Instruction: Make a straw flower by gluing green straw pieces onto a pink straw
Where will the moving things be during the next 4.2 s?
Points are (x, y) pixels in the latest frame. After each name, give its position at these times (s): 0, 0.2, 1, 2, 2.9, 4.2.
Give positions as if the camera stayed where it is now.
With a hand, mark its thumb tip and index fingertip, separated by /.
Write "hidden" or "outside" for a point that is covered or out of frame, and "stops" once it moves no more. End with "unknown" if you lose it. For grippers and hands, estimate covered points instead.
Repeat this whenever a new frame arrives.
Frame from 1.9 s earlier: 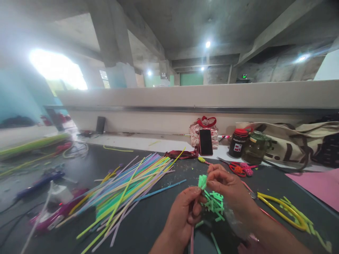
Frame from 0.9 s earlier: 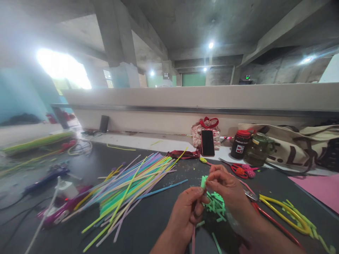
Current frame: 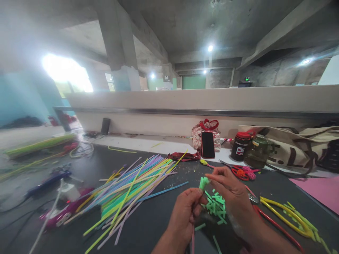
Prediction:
pink straw with green flower head: (199, 201) (198, 200) (202, 206) (205, 210) (209, 216) (202, 210)
left hand: (203, 192)/(203, 197) (202, 190)/(201, 194) (210, 196)/(208, 202) (207, 196)/(219, 205) (212, 200)/(219, 209) (207, 194)/(209, 200)
right hand: (214, 182)/(208, 177) (225, 172)/(217, 163) (210, 195)/(206, 188) (212, 185)/(207, 185) (210, 189)/(207, 191) (212, 189)/(205, 185)

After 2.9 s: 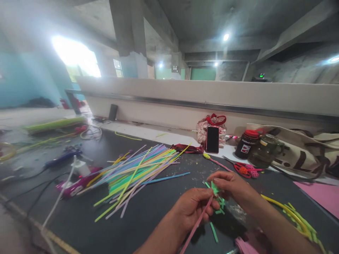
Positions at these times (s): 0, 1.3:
pink straw with green flower head: (208, 203) (202, 197)
left hand: (212, 190)/(219, 198) (208, 184)/(209, 190)

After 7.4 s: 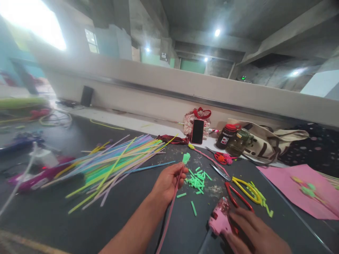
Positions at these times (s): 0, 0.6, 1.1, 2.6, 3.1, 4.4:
pink straw with green flower head: (178, 179) (180, 179) (182, 179) (185, 180) (185, 180) (189, 180)
pink hot glue gun: (221, 220) (216, 213) stops
short green straw piece: hidden (205, 173) (206, 168) (195, 164) (194, 164) hidden
left hand: (183, 165)/(185, 169) (186, 166)/(187, 171) (186, 167)/(189, 173) (190, 170)/(191, 173) (190, 171)/(190, 174) (193, 173)/(195, 178)
right hand: (234, 236)/(228, 216) (209, 173)/(208, 175) (204, 161)/(201, 158) (197, 165)/(198, 168) (198, 164)/(196, 168) (198, 171)/(192, 154)

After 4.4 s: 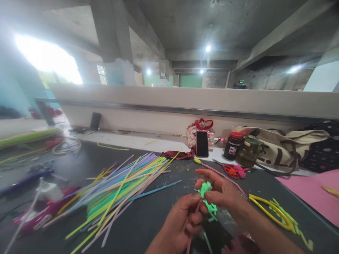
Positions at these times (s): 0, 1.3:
left hand: (201, 196)/(204, 203) (202, 192)/(202, 210)
right hand: (206, 195)/(197, 173) (206, 197)/(198, 181)

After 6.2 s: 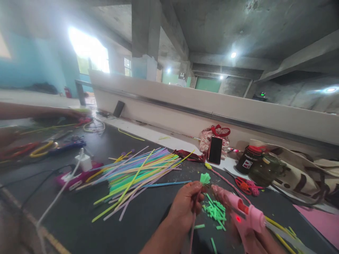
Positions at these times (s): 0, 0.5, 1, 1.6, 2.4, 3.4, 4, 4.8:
pink straw with green flower head: (197, 198) (194, 202) (197, 204) (197, 204) (198, 203) (203, 207) stops
short green straw piece: hidden hidden hidden hidden (226, 201) (219, 189) (215, 187) (214, 187)
left hand: (202, 185)/(200, 186) (200, 184)/(199, 184) (202, 188)/(201, 186) (203, 187)/(202, 186) (204, 188)/(203, 187) (208, 192)/(209, 193) (209, 194)/(211, 195) (211, 196)/(209, 196)

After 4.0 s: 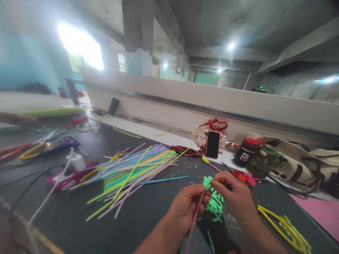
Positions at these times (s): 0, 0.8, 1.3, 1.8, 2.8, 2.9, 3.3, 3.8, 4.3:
pink straw with green flower head: (200, 202) (198, 203) (202, 201) (206, 209) (202, 205) (201, 204) (201, 204) (201, 208) (203, 209)
left hand: (205, 188)/(206, 189) (206, 190)/(204, 191) (206, 190)/(204, 191) (212, 197)/(211, 198) (213, 196)/(208, 194) (212, 195)/(208, 194) (210, 198)/(206, 194) (212, 201)/(207, 196) (212, 194)/(213, 200)
right hand: (213, 183)/(214, 187) (213, 183)/(214, 187) (221, 186)/(212, 173) (219, 201)/(211, 189) (210, 195)/(207, 185) (210, 197)/(206, 183) (213, 206)/(205, 183) (215, 204)/(207, 190) (216, 200)/(209, 186)

